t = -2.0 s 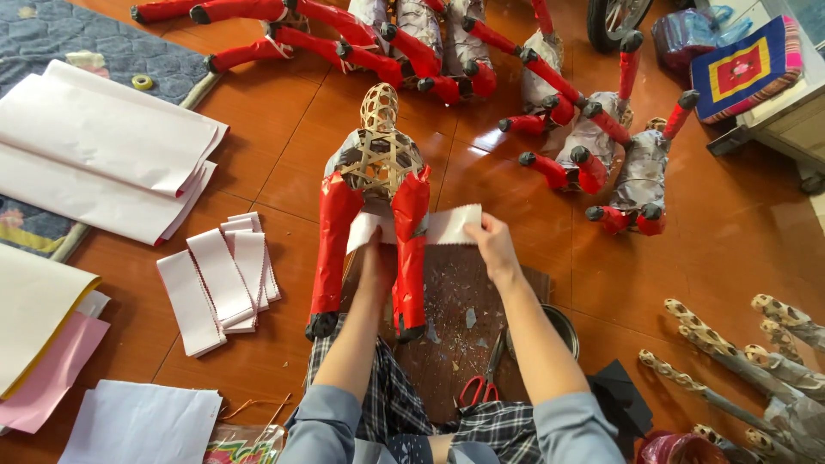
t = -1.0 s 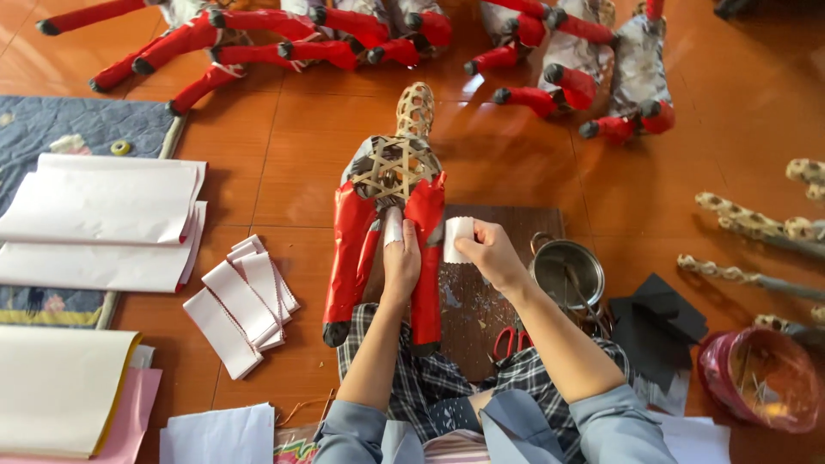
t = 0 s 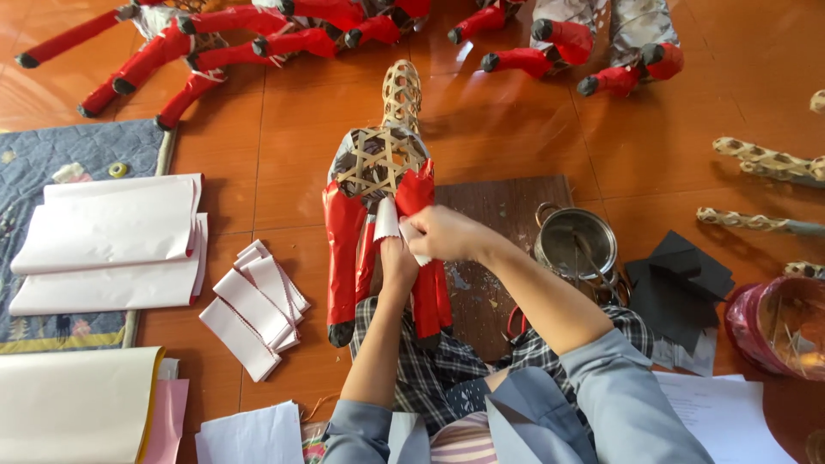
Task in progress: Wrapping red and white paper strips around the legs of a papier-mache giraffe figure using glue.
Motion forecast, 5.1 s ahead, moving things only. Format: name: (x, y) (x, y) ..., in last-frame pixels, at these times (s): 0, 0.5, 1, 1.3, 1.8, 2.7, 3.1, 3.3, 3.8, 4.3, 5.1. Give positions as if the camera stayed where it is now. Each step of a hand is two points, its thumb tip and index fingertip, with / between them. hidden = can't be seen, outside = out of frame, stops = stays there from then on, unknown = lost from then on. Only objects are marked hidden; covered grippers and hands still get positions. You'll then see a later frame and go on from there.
red and white paper strip: (397, 226) (407, 225) (389, 219) (390, 221) (381, 227) (434, 184) (433, 183) (430, 189) (409, 183) (403, 199) (405, 193)
left hand: (407, 227)/(406, 219) (406, 225)/(395, 209) (387, 235)/(400, 231) (369, 230)/(384, 217) (365, 232)/(375, 214) (435, 222)/(426, 183) (435, 222)/(415, 179) (437, 224)/(410, 177) (432, 231)/(375, 191) (435, 230)/(392, 195) (434, 227)/(394, 196)
right hand: (414, 242)/(419, 244) (421, 228)/(425, 236) (400, 225)/(400, 229) (407, 244)/(386, 224) (392, 247)/(403, 232) (443, 186)/(438, 183) (441, 189)/(436, 185) (439, 193)/(435, 190) (421, 180)/(414, 175) (414, 180)/(412, 187) (427, 172)/(422, 161)

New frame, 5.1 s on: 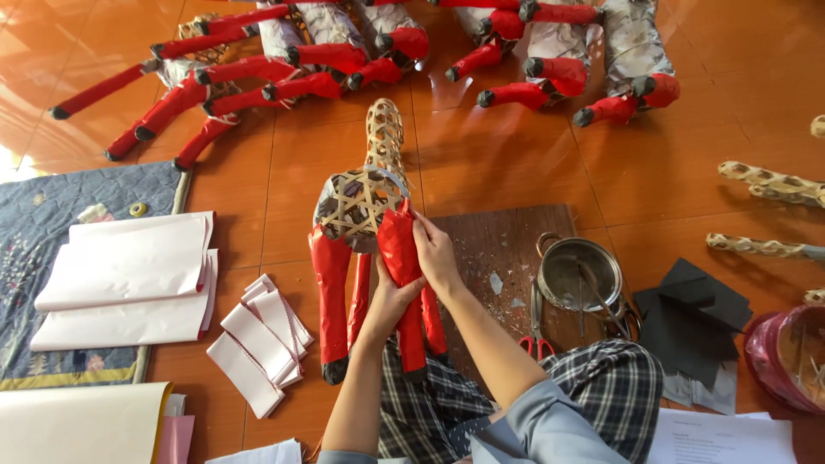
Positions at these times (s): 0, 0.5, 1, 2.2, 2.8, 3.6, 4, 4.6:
giraffe figure with red legs: (362, 209) (357, 209) (368, 213) (346, 233) (350, 238) (340, 233) (348, 229) (356, 225)
red and white paper strip: (397, 242) (393, 240) (401, 237) (394, 257) (405, 254) (384, 257) (384, 254) (389, 253)
glue stick applicator: (598, 294) (598, 294) (597, 288) (436, 303) (583, 310) (593, 314) stops
left hand: (424, 277)/(387, 245) (418, 275)/(374, 244) (395, 280)/(366, 249) (412, 249)/(410, 226) (403, 265)/(384, 235) (359, 285)/(400, 285) (368, 282)/(404, 288) (380, 282)/(401, 280)
right hand: (418, 222)/(415, 209) (446, 203)/(428, 204) (580, 309)/(583, 305) (445, 332)/(437, 319) (597, 341)/(595, 331) (423, 261)/(403, 272) (406, 243)/(402, 243) (408, 224)/(405, 233)

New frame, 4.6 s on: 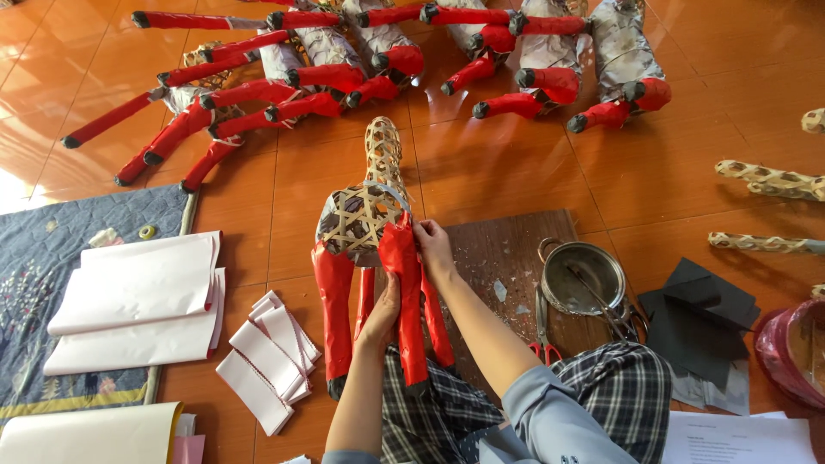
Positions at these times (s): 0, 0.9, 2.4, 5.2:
giraffe figure with red legs: (365, 222) (367, 215) (386, 203) (646, 47)
red and white paper strip: (397, 247) (391, 240) (425, 247) hidden
grey paper and bamboo giraffe figure: (786, 178) (786, 178) (786, 178) outside
left hand: (390, 274)/(410, 274) (402, 284)/(404, 268) (352, 360)/(361, 346) (483, 331)/(479, 303)
right hand: (414, 219)/(412, 228) (374, 249)/(411, 191) (430, 380)/(432, 316) outside

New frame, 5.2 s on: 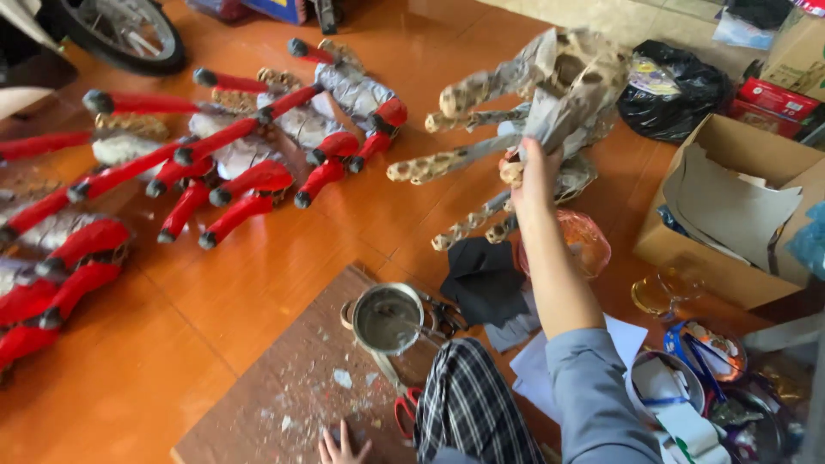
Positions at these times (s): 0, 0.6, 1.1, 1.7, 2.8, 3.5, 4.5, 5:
grey paper and bamboo giraffe figure: (574, 84) (364, 152) (36, 462) (216, 434) (260, 445) (257, 423) (225, 419) (224, 426)
left hand: (380, 444)/(359, 420) (272, 462)/(274, 441) outside outside outside outside outside outside
right hand: (526, 140)/(546, 125) (526, 315)/(501, 232) (353, 423)/(313, 379) (307, 460)/(308, 452) (287, 392)/(282, 388) (321, 420)/(317, 417) outside/(312, 457) outside/(300, 457)

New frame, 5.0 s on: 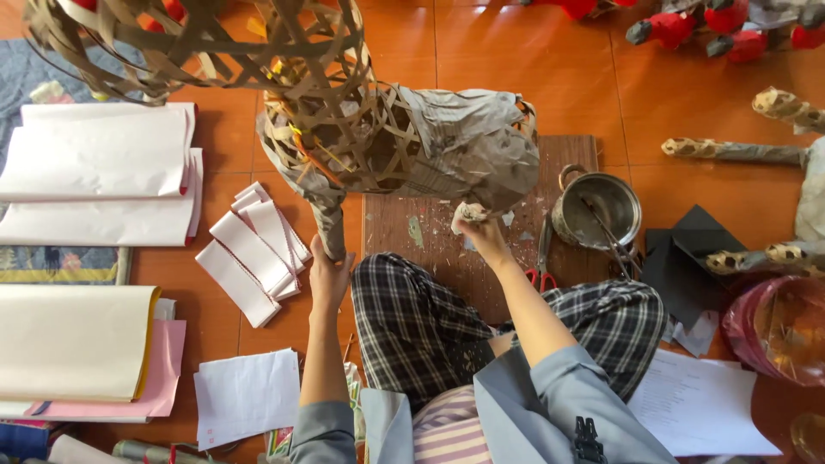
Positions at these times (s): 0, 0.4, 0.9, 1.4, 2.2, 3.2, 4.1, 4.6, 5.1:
grey paper and bamboo giraffe figure: (425, 142) (431, 147) (437, 43) (430, 108) (439, 116) stops
white paper strip with serrated edges: (250, 251) (250, 251) (250, 251) (250, 251) (247, 242) (287, 263) (631, 403) (580, 374) (580, 374)
left hand: (351, 253)/(319, 233) (346, 268)/(325, 251) (317, 214)/(296, 206) (336, 269)/(334, 265) (282, 275)/(266, 266) (336, 286)/(338, 282) (483, 331)/(494, 324) (440, 268)/(438, 261) (422, 211)/(446, 213)
right hand: (456, 215)/(460, 215) (449, 236)/(461, 212) (440, 230)/(444, 212) (482, 198)/(460, 202) (476, 265)/(467, 267) (408, 276)/(392, 275) outside (676, 296)/(679, 303) (643, 280)/(643, 274)

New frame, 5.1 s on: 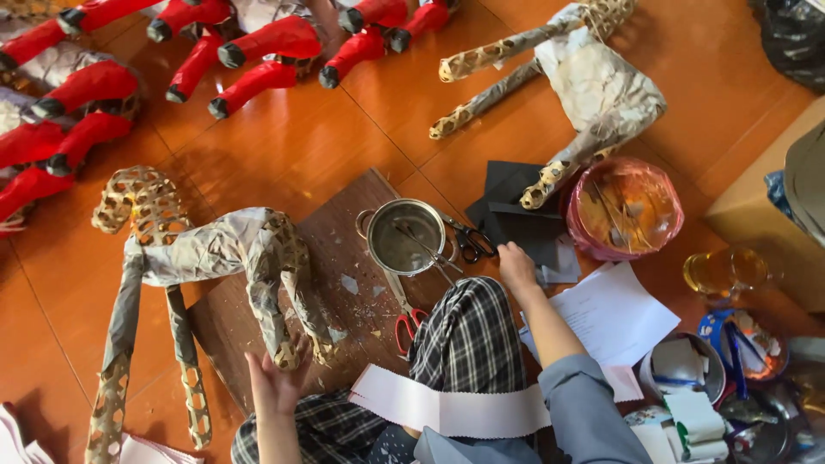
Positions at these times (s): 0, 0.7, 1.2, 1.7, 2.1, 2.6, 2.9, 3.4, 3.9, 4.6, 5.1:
grey paper and bamboo giraffe figure: (210, 249) (210, 249) (210, 249) (210, 249) (210, 249) (210, 249) (210, 249) (248, 275) (243, 273) (248, 273) (243, 278)
black paper square: (522, 229) (531, 244) (354, 361) (321, 383) (320, 370) (294, 366) (293, 367) (336, 376) (341, 372) (333, 375) (325, 379)
left hand: (248, 355)/(281, 333) (281, 379)/(313, 361) (350, 390)/(341, 369) (294, 395)/(316, 378) (300, 381)/(318, 364) (308, 370)/(307, 359) (303, 364)/(305, 353) (317, 351)/(318, 334) (327, 352)/(325, 338) stops
right hand: (502, 253)/(499, 247) (538, 234)/(545, 242) (330, 371)/(334, 371) (344, 353)/(346, 344) (336, 368)/(329, 323) (304, 345)/(314, 338) (304, 343)/(312, 335) (311, 349)/(317, 342) (382, 375)/(373, 358) (338, 358)/(339, 346) (331, 351)/(326, 347)

